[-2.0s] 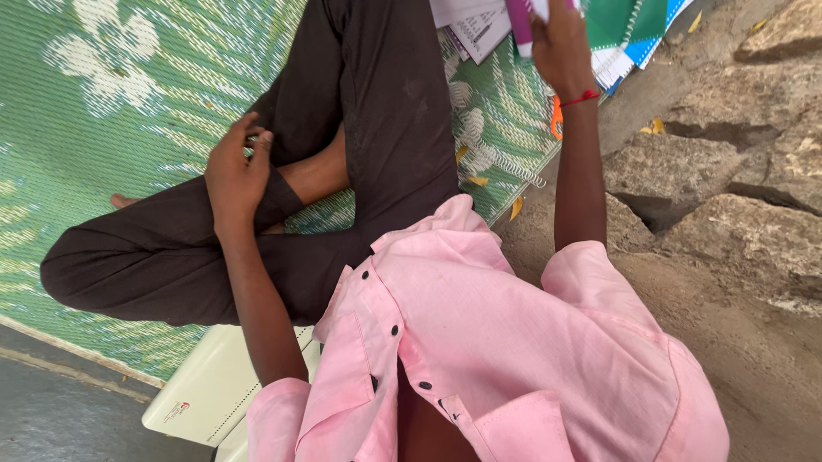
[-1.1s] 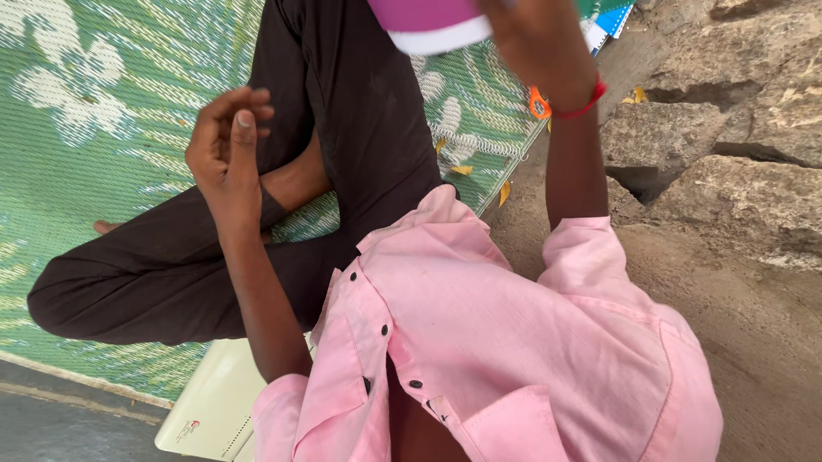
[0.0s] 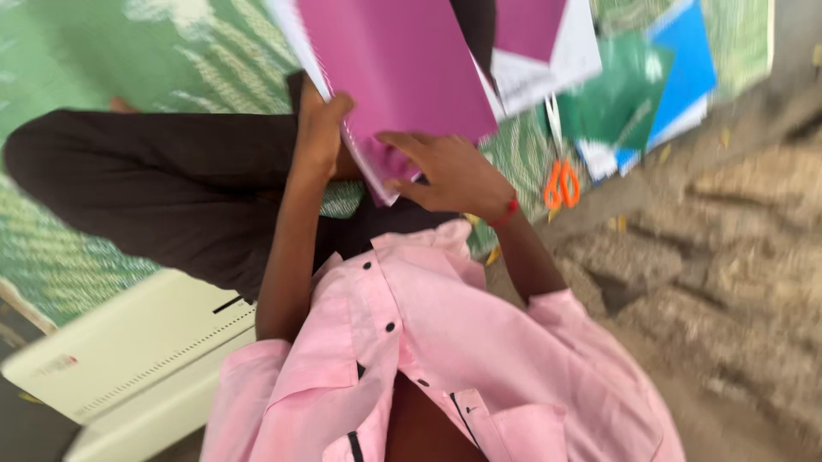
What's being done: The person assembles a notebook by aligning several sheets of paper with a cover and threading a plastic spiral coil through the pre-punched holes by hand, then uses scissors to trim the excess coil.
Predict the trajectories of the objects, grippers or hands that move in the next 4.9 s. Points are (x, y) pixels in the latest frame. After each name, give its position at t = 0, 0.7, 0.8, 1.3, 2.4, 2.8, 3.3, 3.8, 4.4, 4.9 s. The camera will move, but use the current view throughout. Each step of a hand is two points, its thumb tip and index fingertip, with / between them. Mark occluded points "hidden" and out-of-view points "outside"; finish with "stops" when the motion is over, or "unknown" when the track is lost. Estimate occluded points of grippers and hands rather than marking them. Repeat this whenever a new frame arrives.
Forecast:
purple-covered stack of punched paper: (392, 77) (342, 41) (340, 2) outside (374, 11) (376, 19) outside outside outside outside
left hand: (356, 95)/(349, 64) (298, 97)/(297, 92) (276, 64)/(279, 65) (271, 14)/outside (370, 42)/(353, 5) (372, 51)/(353, 8) (308, 40)/outside (249, 25)/outside (249, 25)/outside (257, 22)/(224, 2)
right hand: (397, 183)/(388, 132) outside outside outside outside outside outside outside outside outside

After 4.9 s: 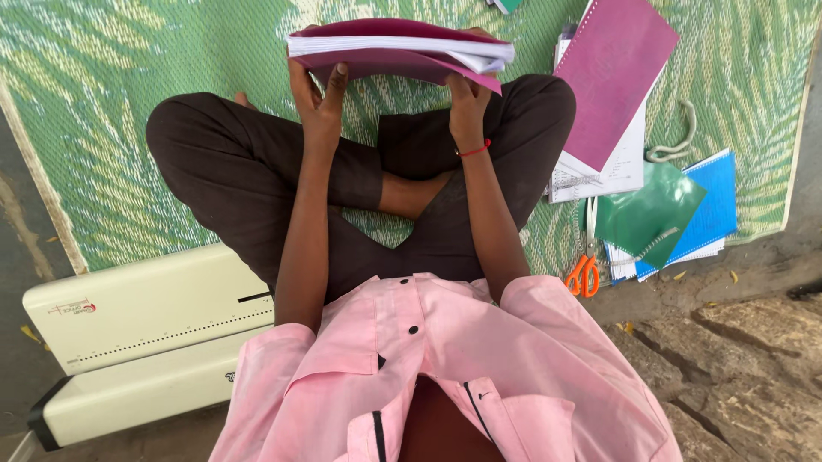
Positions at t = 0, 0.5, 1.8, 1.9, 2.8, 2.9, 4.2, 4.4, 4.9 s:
left hand: (343, 65)/(321, 44) (336, 64)/(324, 53) (328, 68)/(316, 45) (327, 69)/(316, 46) (336, 75)/(328, 54) (337, 73)/(327, 51) (344, 64)/(326, 47) (345, 66)/(327, 47) (329, 63)/(324, 60)
right hand: (452, 69)/(461, 55) (476, 59)/(519, 14) (468, 84)/(493, 64) (470, 88)/(490, 67) (463, 64)/(469, 48) (463, 63)/(467, 52) (459, 71)/(464, 59) (461, 71)/(472, 50) (456, 68)/(477, 39)

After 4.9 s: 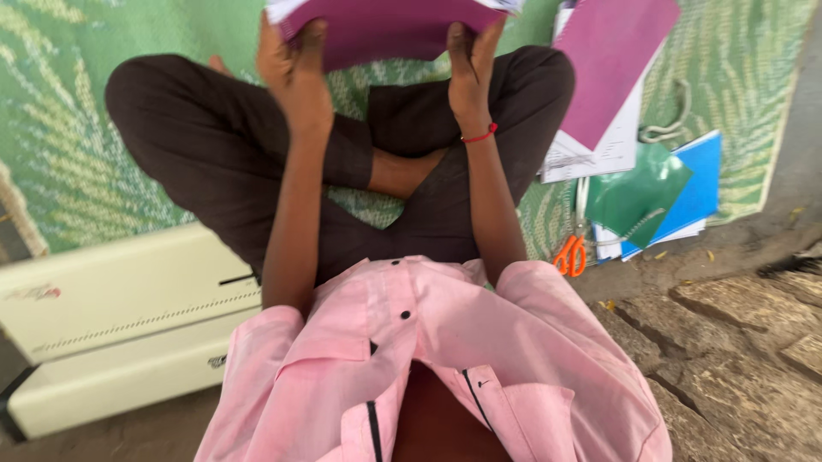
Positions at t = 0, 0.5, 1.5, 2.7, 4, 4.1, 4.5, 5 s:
purple-covered stack of punched paper: (389, 26) (362, 24) outside (380, 10) (362, 21) (361, 17) (365, 10) outside
left hand: (320, 23)/(315, 20) outside/(246, 15) outside (412, 43)/outside (385, 39)/(350, 7) (384, 37)/(349, 6) (378, 30)/(344, 4) (376, 25)/outside

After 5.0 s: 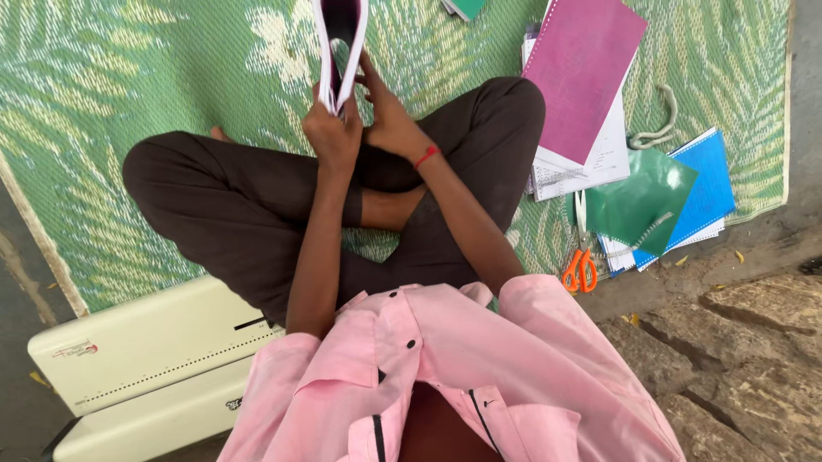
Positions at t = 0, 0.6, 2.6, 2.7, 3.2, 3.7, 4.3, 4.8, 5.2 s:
purple-covered stack of punched paper: (339, 45) (350, 40) (226, 142) (221, 142) (285, 124) (344, 99) (337, 58) (346, 59) (331, 57)
left hand: (351, 89)/(329, 71) (351, 92)/(332, 71) (188, 187)/(180, 188) (190, 186)/(179, 179) (270, 174)/(255, 165) (277, 56)/(251, 42) (323, 68)/(317, 66) (322, 73)/(277, 41) (290, 69)/(250, 40)
right hand: (352, 124)/(364, 50) (344, 126)/(364, 63) (414, 56)/(398, 56) (391, 83)/(364, 80) (390, 85)/(388, 68) (407, 53)/(409, 32) (396, 67)/(397, 58) (403, 69)/(401, 64) (403, 68)/(405, 63)

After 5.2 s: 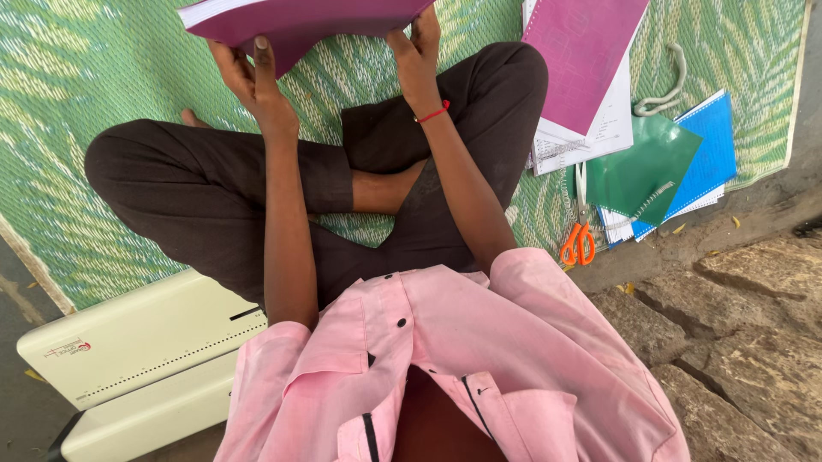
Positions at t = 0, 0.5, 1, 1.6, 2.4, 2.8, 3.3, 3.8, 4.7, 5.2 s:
purple-covered stack of punched paper: (308, 23) (311, 21) (315, 14) (310, 25) (190, 191) (209, 217) (244, 246) (240, 243) (291, 211) (285, 203)
left hand: (261, 42)/(212, 8) (262, 40)/(222, 15) (264, 43)/(205, 18) (253, 45)/(221, 27) (176, 238)/(142, 230) (91, 275)/(34, 290) (196, 154)/(180, 158) (201, 152)/(186, 149) (361, 142)/(346, 146) (365, 140)/(355, 141)
right hand: (392, 30)/(393, 24) (396, 22)/outside (382, 31)/outside (380, 27)/outside (294, 160)/(266, 124) (292, 180)/(259, 154) (295, 204)/(253, 188) (330, 208)/(309, 188) (457, 151)/(441, 137) (545, 216)/(557, 213)

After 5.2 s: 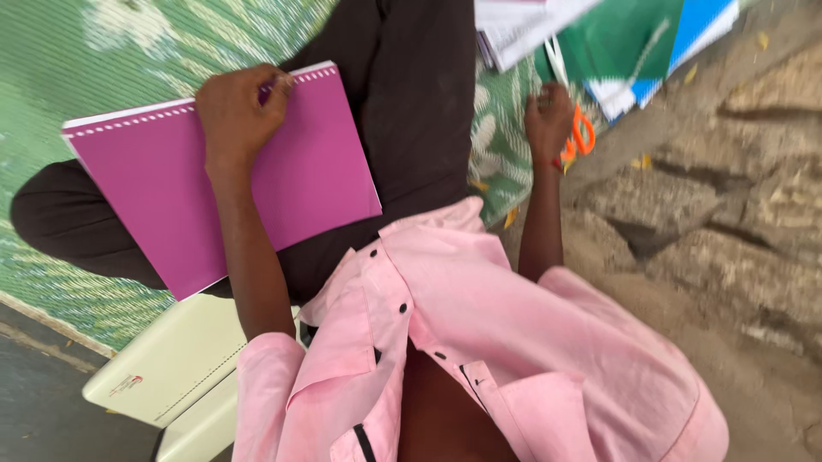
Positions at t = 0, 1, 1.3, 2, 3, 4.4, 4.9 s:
purple-covered stack of punched paper: (231, 177) (224, 169) (224, 171) (229, 163) (237, 168) (230, 198) (222, 219)
white plastic spiral coil: (524, 139) (496, 138) (538, 68) (549, 70) (390, 108) (399, 132) (404, 126)
left hand: (286, 77)/(278, 83) (286, 69)/(274, 75) (286, 71)/(275, 78) (284, 70)/(274, 76) (289, 75)/(283, 74) (277, 106)/(265, 110) (288, 109)/(290, 98)
right hand: (531, 97)/(543, 89) (494, 120)/(484, 115) (550, 65)/(530, 45) (564, 14)/(537, 8) (336, 48)/(333, 14) (317, 102)/(309, 86) (324, 77)/(308, 71)

